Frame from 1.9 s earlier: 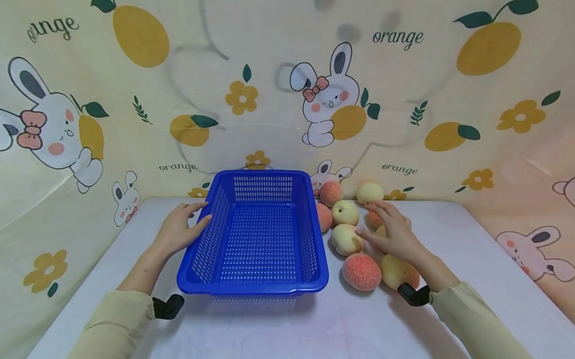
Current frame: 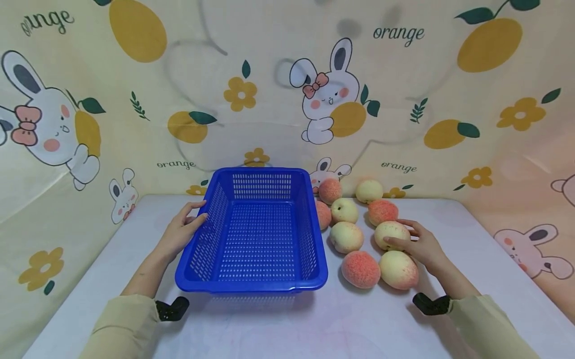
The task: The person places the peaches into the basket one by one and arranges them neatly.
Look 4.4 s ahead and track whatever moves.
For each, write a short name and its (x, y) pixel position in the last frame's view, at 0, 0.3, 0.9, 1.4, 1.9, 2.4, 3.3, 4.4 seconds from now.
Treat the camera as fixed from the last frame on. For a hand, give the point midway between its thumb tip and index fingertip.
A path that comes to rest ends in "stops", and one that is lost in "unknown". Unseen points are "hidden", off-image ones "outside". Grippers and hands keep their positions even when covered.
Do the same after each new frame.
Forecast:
pale yellow peach with pink blush: (392, 236) (392, 233) (390, 212) (373, 197) (352, 185) (330, 176) (305, 172) (278, 186)
right hand: (398, 228) (399, 225) (398, 205) (381, 189) (358, 177) (336, 168) (311, 164) (283, 180)

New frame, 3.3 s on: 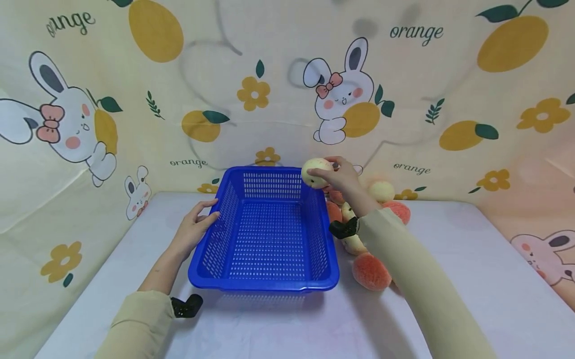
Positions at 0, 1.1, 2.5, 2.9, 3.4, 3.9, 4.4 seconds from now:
pale yellow peach with pink blush: (317, 173) (290, 186) (295, 199) stops
right hand: (323, 164) (294, 180) (301, 185) (311, 180) (330, 184) (346, 186) (357, 193)

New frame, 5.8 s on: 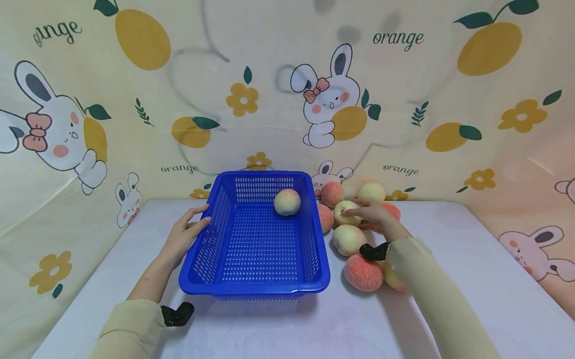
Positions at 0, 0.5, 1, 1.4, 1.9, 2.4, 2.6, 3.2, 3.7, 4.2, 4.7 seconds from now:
pale yellow peach with dark stem: (347, 213) (351, 202) (345, 190) (327, 184) (303, 184) (282, 200) (279, 204) (281, 211) (276, 225) (274, 230) (274, 230)
right hand: (351, 206) (356, 194) (351, 182) (333, 175) (308, 177) (287, 192) (284, 196) (285, 205) (287, 213) (290, 206) (310, 198)

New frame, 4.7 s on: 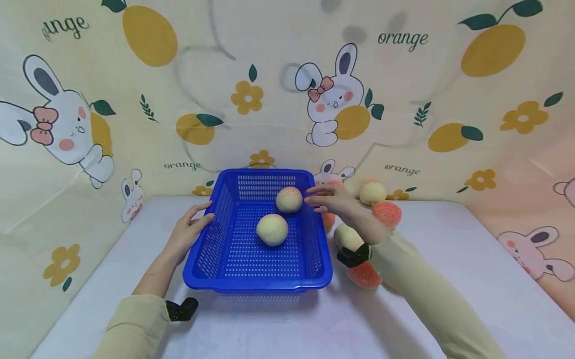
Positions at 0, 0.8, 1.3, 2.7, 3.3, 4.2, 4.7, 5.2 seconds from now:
yellow peach with red side: (346, 237) (346, 237) (346, 237) (349, 236) (351, 217) (316, 208) (298, 219) (290, 240)
right hand: (312, 196) (346, 206) (352, 216) (350, 226) (353, 206) (318, 201) (298, 210) (288, 225)

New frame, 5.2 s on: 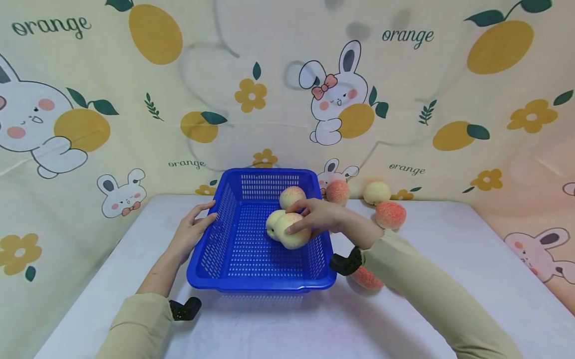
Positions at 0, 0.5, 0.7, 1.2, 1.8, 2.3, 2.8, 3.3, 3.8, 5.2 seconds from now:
yellow peach with red side: (294, 230) (288, 227) (282, 235) (259, 237) stops
speckled pink and cream peach: (331, 217) (331, 217) (331, 217) (331, 217) (331, 217) (331, 217) (331, 217) (331, 217) (331, 215) (338, 194)
right hand: (292, 222) (291, 223) (293, 224) (297, 218) (325, 200) (332, 197) (331, 202) (330, 205) (331, 206) (344, 185)

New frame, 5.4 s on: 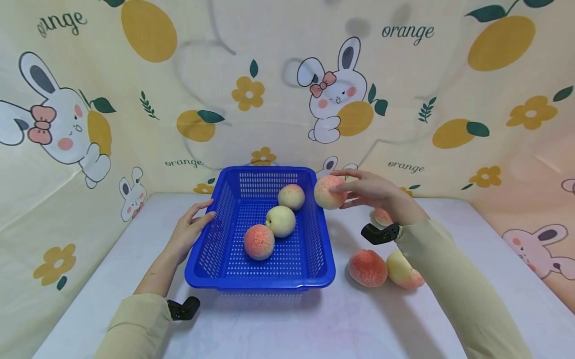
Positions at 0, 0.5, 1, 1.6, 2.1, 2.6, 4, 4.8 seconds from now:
speckled pink and cream peach: (330, 192) (309, 200) (292, 217) (287, 228) (286, 233) stops
right hand: (335, 181) (314, 189) (295, 205) (289, 219) (291, 224) (302, 213) (356, 233) (363, 253)

